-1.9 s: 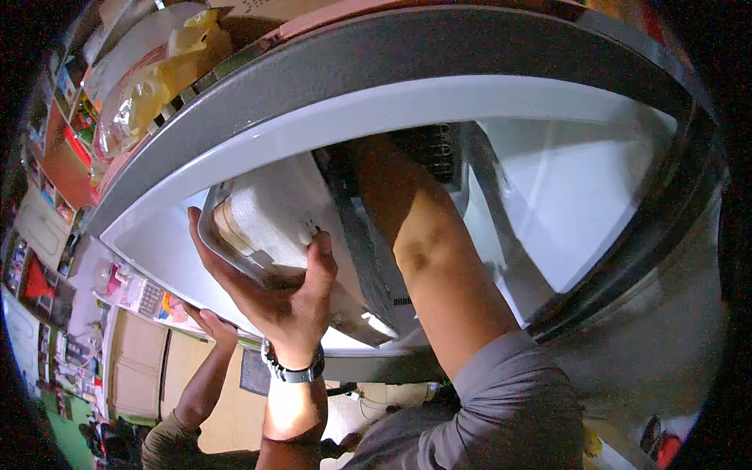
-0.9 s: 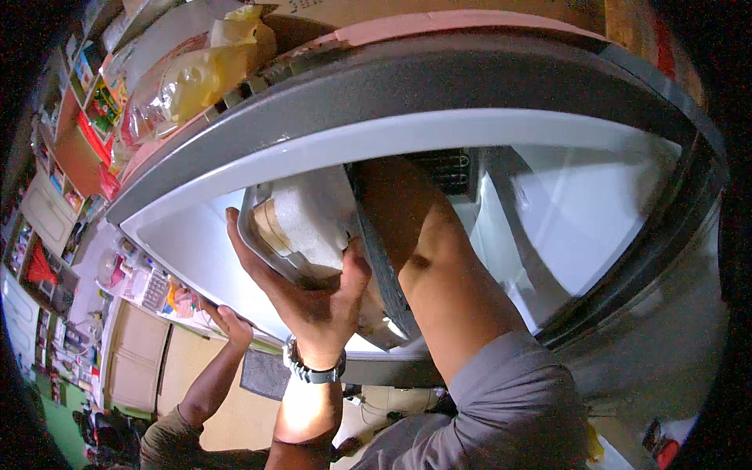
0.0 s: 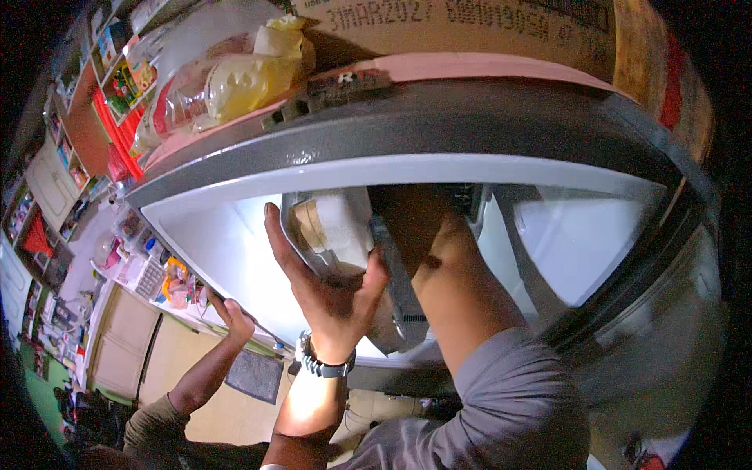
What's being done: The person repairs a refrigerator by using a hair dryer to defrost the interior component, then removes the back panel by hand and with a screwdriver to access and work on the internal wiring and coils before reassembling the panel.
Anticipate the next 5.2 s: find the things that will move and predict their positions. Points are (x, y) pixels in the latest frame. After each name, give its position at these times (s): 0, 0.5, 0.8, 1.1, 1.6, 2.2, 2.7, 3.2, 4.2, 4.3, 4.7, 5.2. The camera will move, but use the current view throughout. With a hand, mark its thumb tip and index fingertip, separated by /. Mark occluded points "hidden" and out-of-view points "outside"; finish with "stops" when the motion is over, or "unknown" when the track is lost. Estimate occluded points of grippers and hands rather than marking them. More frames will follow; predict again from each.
white freezer back panel with foil backing: (355, 253) (319, 286) (328, 306) (335, 333) (370, 378) (378, 401) (390, 376) (426, 349) (434, 333) (436, 336) (455, 327) (455, 322)
left hand: (377, 257)/(266, 213) (283, 274)/(197, 249) (205, 252)/(190, 220) (191, 231)/(195, 199) (229, 227)/(240, 213) (216, 297)/(257, 271) (337, 348)/(353, 318) (406, 347)/(383, 318) (420, 378)/(410, 365) (421, 375)/(418, 363) (408, 367)/(428, 356) (416, 366)/(436, 351)
right hand: (378, 191)/(379, 184) (374, 178)/(374, 169) (435, 242)/(436, 223) (480, 324)/(476, 298) (483, 449)/(492, 401) (454, 450)/(504, 425) (469, 434)/(520, 412) (487, 418)/(539, 391) (491, 408)/(551, 369) (494, 407)/(554, 369) (498, 405)/(562, 364) (500, 404)/(562, 364)

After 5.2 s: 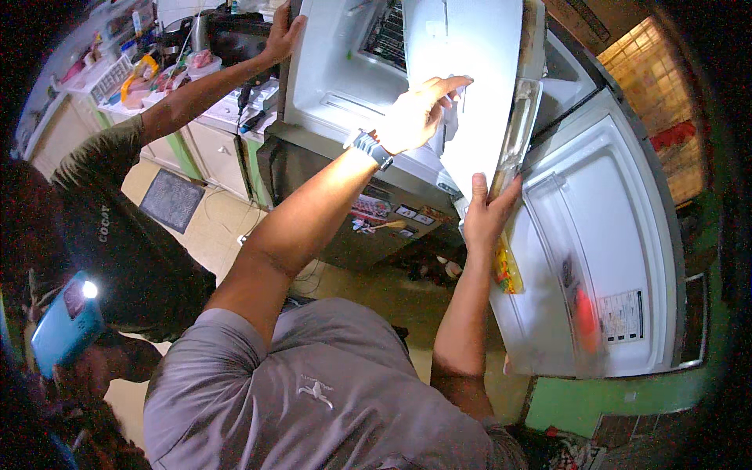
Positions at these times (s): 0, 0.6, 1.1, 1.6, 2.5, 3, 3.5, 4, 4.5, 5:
white freezer back panel with foil backing: (476, 82) (474, 83) (417, 90) (423, 80) (439, 78) (430, 78) (389, 104) (436, 107) (389, 121) (354, 99)
left hand: (435, 104)/(469, 81) (435, 126)/(465, 105) (399, 145)/(397, 125) (402, 120)/(399, 106) (419, 97)/(410, 75) (408, 131)/(405, 109) (318, 60)/(323, 55) (419, 52)/(421, 58) outside/(383, 15) (305, 6)/(317, 9)
right hand: (476, 174)/(518, 175) (473, 175)/(518, 176) (432, 179)/(486, 174) (441, 176)/(491, 164) (443, 172)/(491, 157) (443, 172)/(491, 159) (416, 196)/(467, 177) (402, 214)/(440, 206) (402, 222)/(428, 206) (411, 189)/(429, 172)

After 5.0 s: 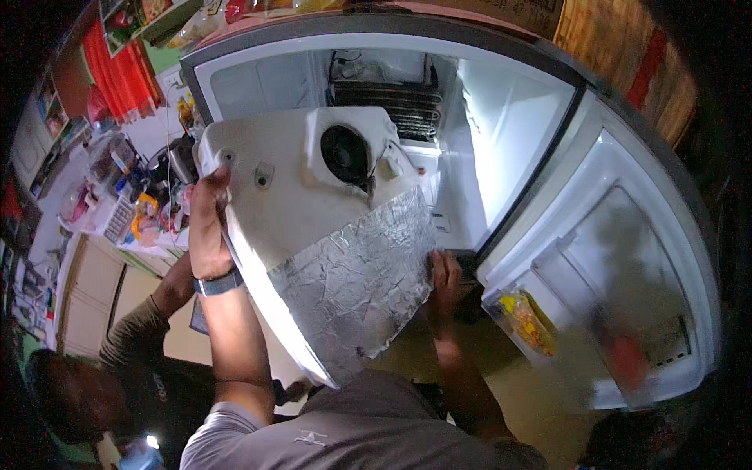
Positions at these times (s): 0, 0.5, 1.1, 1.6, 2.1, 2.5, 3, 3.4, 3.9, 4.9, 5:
white freezer back panel with foil backing: (323, 229) (305, 185) (318, 133) (335, 117) (331, 129) (335, 128) (331, 132) (332, 124) (349, 116) (363, 133) (360, 132)
left hand: (217, 172)/(236, 159) (197, 181)/(203, 159) (288, 157)/(243, 152) (345, 141)/(280, 129) (328, 154)/(281, 147) (338, 150)/(282, 146) (339, 155)/(291, 147) (343, 144)/(296, 136) (364, 129)/(305, 120) (366, 137)/(335, 122) (368, 136)/(339, 122)
right hand: (425, 274)/(436, 253) (428, 200)/(426, 173) (368, 83)/(370, 75) (359, 59)/(360, 50) (356, 56)/(363, 47) (356, 52)/(364, 44) (353, 46)/(363, 40) (356, 45)/(368, 39) (358, 38)/(376, 39) (417, 135)/(414, 134) (414, 124)/(415, 124)

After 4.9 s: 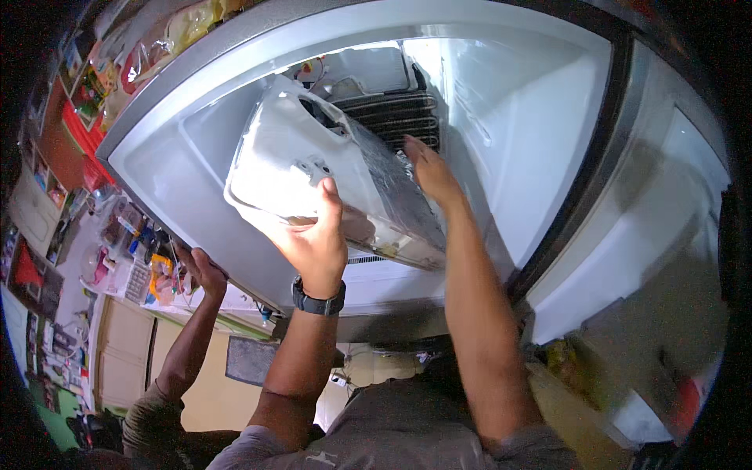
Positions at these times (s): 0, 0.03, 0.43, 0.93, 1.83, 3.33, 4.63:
white freezer back panel with foil backing: (335, 174) (332, 173) (331, 179) (330, 177) (320, 179) (377, 138) (368, 123)
left hand: (326, 186)/(286, 175) (329, 185)/(290, 173) (317, 195)/(268, 190) (324, 199)/(267, 181) (241, 227)/(259, 178) (294, 131)/(294, 124) (309, 135)/(313, 140)
right hand: (407, 156)/(406, 154) (402, 143)/(405, 141) (401, 149)/(407, 146) (420, 156)/(416, 164) (436, 179)/(432, 169) (445, 199)/(471, 170) (431, 180)/(466, 147)

